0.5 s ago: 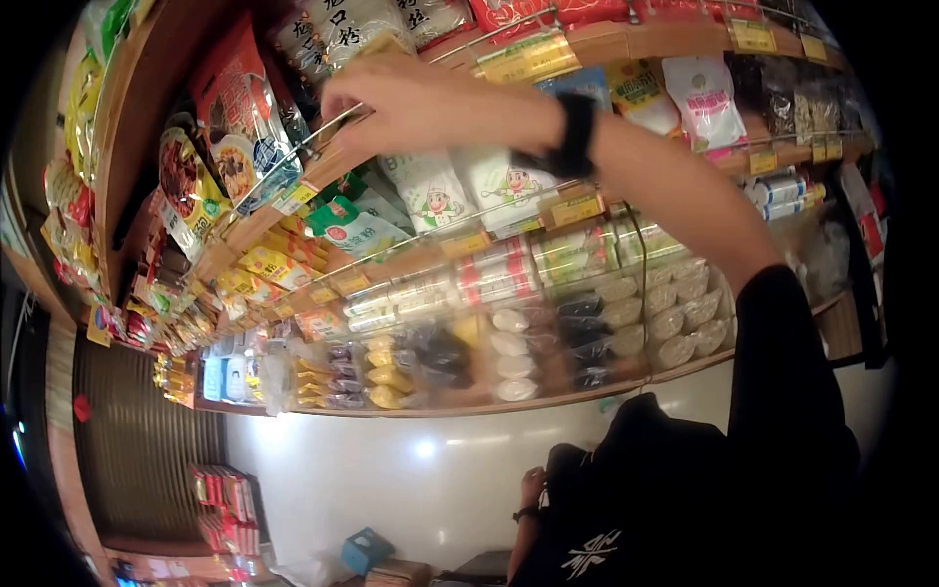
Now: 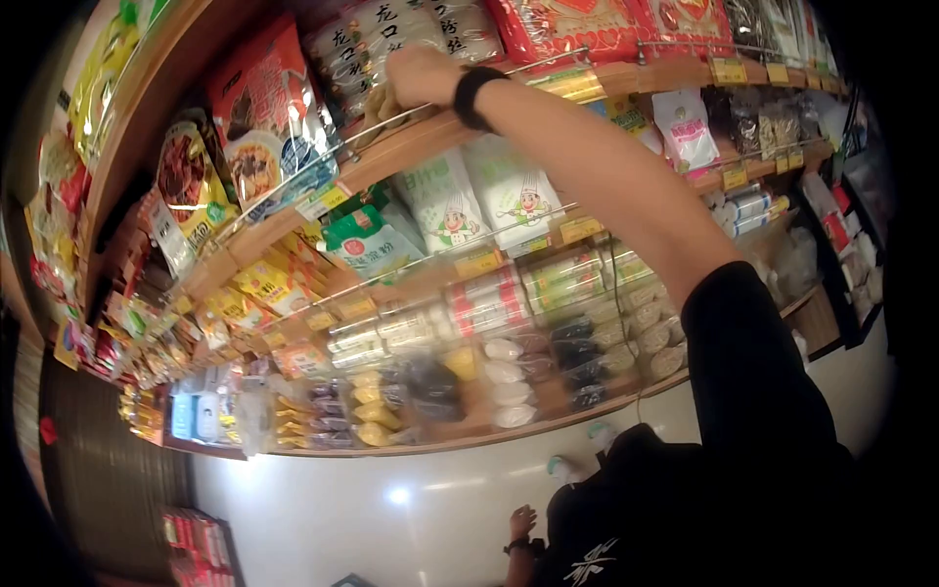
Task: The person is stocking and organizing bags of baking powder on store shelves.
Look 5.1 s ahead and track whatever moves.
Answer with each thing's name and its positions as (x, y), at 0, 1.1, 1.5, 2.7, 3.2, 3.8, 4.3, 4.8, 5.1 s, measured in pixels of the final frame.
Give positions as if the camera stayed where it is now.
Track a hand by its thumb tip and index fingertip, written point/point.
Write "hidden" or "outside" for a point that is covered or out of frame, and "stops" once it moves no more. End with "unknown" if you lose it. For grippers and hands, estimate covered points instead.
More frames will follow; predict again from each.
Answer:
tan cleaning cloth: (383, 101) (773, 146) hidden hidden hidden hidden (718, 145) hidden hidden
left hand: (528, 504)/(528, 505) (731, 262)/(722, 248) (733, 180)/(730, 156) (718, 183)/(707, 161) (716, 182)/(715, 160) (720, 193)/(725, 150) (718, 192)/(722, 150) (717, 192)/(722, 149) (713, 177)/(718, 150)
right hand: (401, 101)/(401, 86) (783, 152)/(779, 128) (712, 90)/(708, 88) (669, 87)/(665, 85) (680, 90)/(676, 87) (711, 134)/(706, 132) (723, 147)/(722, 146) (701, 134)/(692, 120) (684, 120)/(678, 110)

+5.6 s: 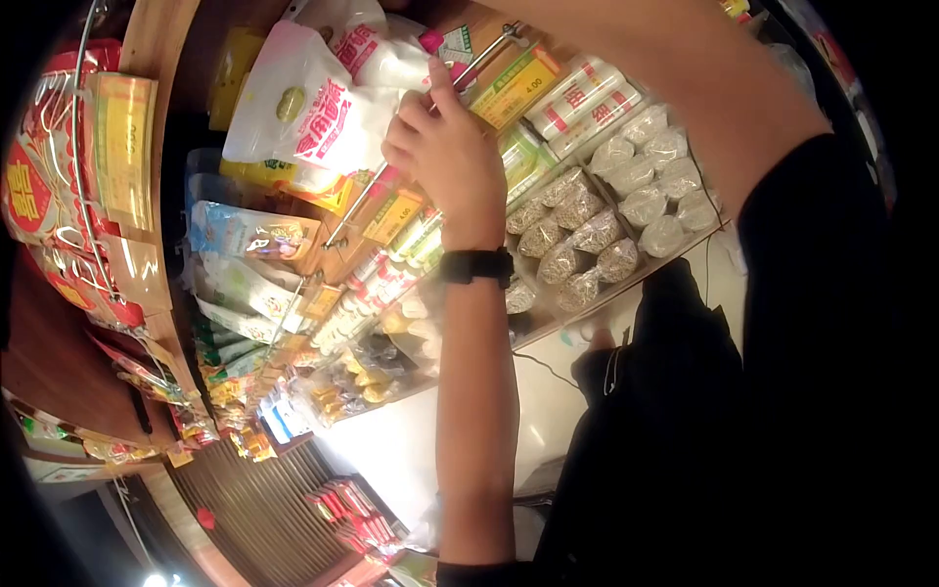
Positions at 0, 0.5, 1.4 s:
left hand: (466, 119)/(437, 65) (487, 129)/(433, 65) (573, 412)/(545, 415)
right hand: (429, 19)/(430, 12) (469, 48)/(461, 35) (451, 44)/(449, 24)

